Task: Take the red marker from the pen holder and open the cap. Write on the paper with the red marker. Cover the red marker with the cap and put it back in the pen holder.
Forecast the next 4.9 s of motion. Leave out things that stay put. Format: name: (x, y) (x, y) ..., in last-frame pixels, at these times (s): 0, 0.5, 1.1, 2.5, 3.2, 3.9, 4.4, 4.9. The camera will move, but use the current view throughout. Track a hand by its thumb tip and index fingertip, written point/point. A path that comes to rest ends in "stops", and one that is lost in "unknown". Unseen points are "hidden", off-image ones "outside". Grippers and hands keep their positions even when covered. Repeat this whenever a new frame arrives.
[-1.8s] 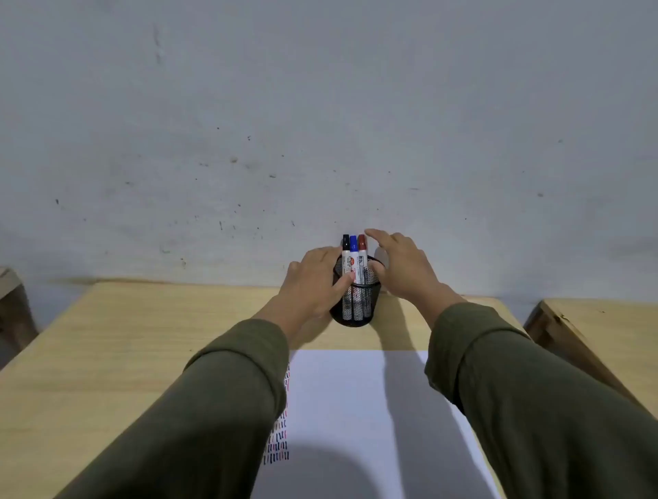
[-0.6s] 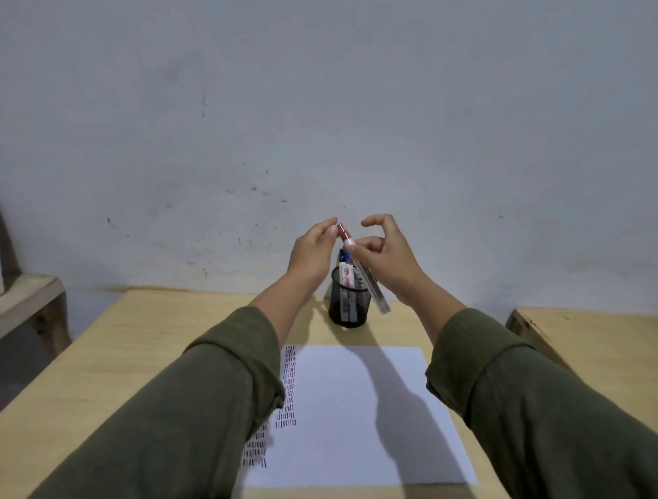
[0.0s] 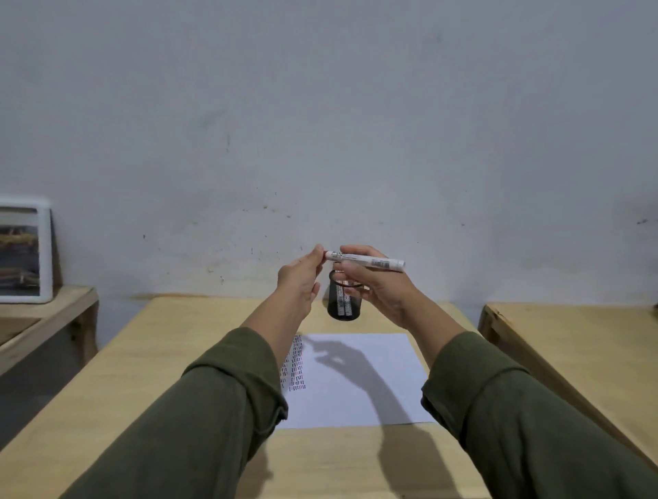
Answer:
red whiteboard marker: (362, 260) (358, 265) (346, 349) (334, 364) (349, 354) (346, 314) (343, 309) (331, 306)
red marker cap: (329, 249) (317, 254) hidden (257, 376) (274, 348) (291, 318) hidden hidden
left hand: (325, 247)/(330, 253) (313, 248)/(322, 245) (268, 368)/(264, 365) (270, 393)/(231, 372) (255, 361)/(263, 356) (285, 310)/(289, 312) (300, 299)/(303, 311) (295, 274)/(298, 272)
right hand: (341, 265)/(339, 252) (346, 251)/(337, 255) (318, 347)/(317, 347) (304, 380)/(304, 389) (314, 357)/(311, 355) (313, 311)/(304, 312) (313, 309)/(301, 307) (336, 288)/(315, 290)

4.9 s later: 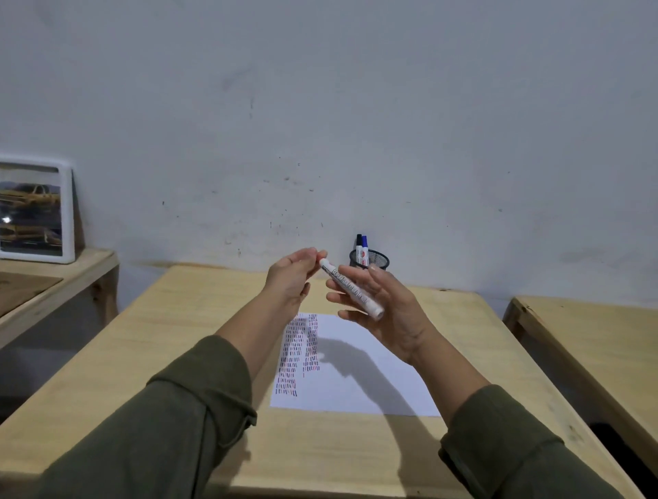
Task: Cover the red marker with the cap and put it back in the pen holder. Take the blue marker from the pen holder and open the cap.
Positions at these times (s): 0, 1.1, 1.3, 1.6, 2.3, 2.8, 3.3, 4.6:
red whiteboard marker: (350, 288) (378, 252) (375, 256) (369, 265) stops
red marker cap: hidden (380, 233) (375, 238) (368, 240) stops
blue whiteboard marker: (365, 258) (365, 258) (365, 258) (365, 258) (377, 242) (379, 264) (402, 272) (385, 295)
blue marker cap: (365, 241) (365, 241) (365, 241) (365, 241) (387, 221) (359, 228) (352, 250) (257, 253)
left hand: (315, 251)/(318, 250) (362, 256)/(355, 244) (363, 257)/(354, 244) (362, 258)/(353, 245) (357, 249)/(345, 239) (359, 222)/(365, 223) (349, 242)/(357, 248) (252, 246)/(272, 245)
right hand: (360, 270)/(336, 270) (375, 251)/(377, 227) (372, 255)/(371, 233) (369, 250)/(363, 231) (379, 231)/(394, 207) (371, 237)/(364, 225) (383, 242)/(355, 247) (355, 277)/(336, 276)

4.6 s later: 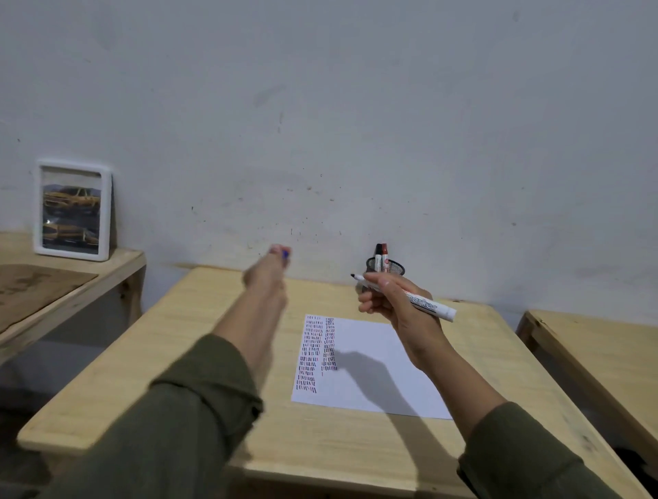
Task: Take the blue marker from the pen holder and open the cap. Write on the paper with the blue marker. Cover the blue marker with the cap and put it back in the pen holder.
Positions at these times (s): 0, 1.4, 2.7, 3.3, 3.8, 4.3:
blue whiteboard marker: (405, 296) (369, 356) (364, 360) (370, 321) (382, 307) (385, 304)
blue marker cap: (285, 254) (283, 342) (283, 342) (307, 307) (334, 303) (342, 296)
left hand: (280, 247)/(299, 248) (289, 360)/(257, 338) (286, 355)/(266, 330) (303, 305)/(309, 306) (327, 297)/(334, 300) (341, 289)/(341, 295)
right hand: (378, 279)/(361, 277) (345, 357)/(343, 358) (343, 361)/(339, 360) (347, 313)/(338, 312) (358, 300)/(347, 299) (359, 297)/(345, 293)

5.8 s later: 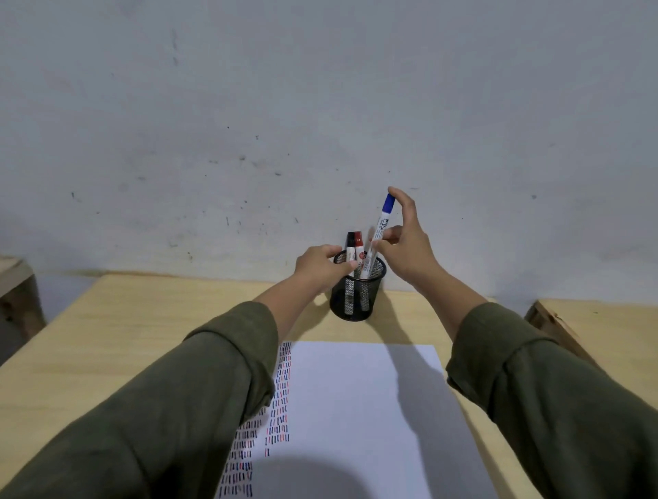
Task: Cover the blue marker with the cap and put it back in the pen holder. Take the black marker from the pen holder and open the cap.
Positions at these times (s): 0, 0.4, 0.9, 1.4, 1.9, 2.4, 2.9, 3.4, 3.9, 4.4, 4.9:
blue whiteboard marker: (377, 237) (368, 271) (350, 276) stops
blue marker cap: (389, 204) (370, 243) (344, 246) stops
black whiteboard marker: (350, 273) (350, 273) (348, 274) (351, 273) (354, 261) (355, 256) (343, 267) (370, 302) (325, 340) (332, 421) (331, 444)
black marker cap: (351, 239) (351, 239) (350, 240) (353, 242) (364, 231) (333, 239) (274, 254) (282, 266) (256, 315) (180, 370) (196, 422)
left hand: (358, 262)/(341, 247) (351, 268)/(338, 248) (351, 269)/(338, 249) (351, 269)/(336, 250) (347, 257)/(336, 245) (365, 203)/(376, 191) (278, 225)/(281, 239) (274, 263)/(285, 243) (239, 301)/(254, 282) (161, 359)/(174, 348) (198, 427)/(200, 399)
right hand: (379, 243)/(386, 190) (367, 261)/(366, 230) (352, 259)/(347, 225) (352, 254)/(347, 235) (360, 242)/(370, 204) (357, 219)/(395, 193) (343, 298)/(358, 247) (343, 267)/(327, 271) (290, 319)/(274, 325) (303, 395)/(286, 396) (304, 419)/(290, 416)

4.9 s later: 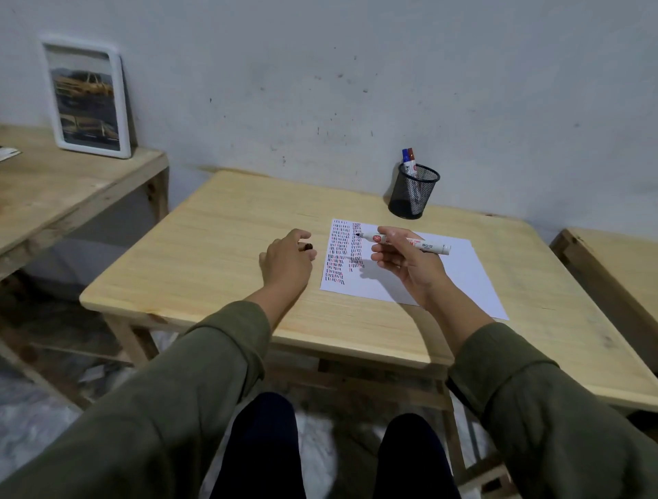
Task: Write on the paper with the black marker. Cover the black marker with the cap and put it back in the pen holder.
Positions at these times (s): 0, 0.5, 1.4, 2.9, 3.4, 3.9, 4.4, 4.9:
black whiteboard marker: (405, 243) (403, 259) (395, 261) (418, 205) (433, 196) (436, 190) (442, 147) (441, 134)
black marker cap: (306, 247) (308, 251) (308, 251) (359, 195) (383, 183) (391, 171) (450, 102) (456, 106)
left hand: (309, 248)/(308, 235) (325, 264)/(289, 238) (328, 268)/(287, 234) (354, 187)/(357, 186) (377, 180)/(380, 176) (386, 166)/(389, 158) (426, 120)/(418, 116) (417, 161)/(402, 153)
right hand: (387, 232)/(379, 230) (376, 248)/(376, 255) (371, 263)/(367, 261) (389, 195)/(381, 191) (405, 180)/(391, 178) (415, 169)/(400, 164) (441, 148)/(441, 135) (442, 138)/(460, 92)

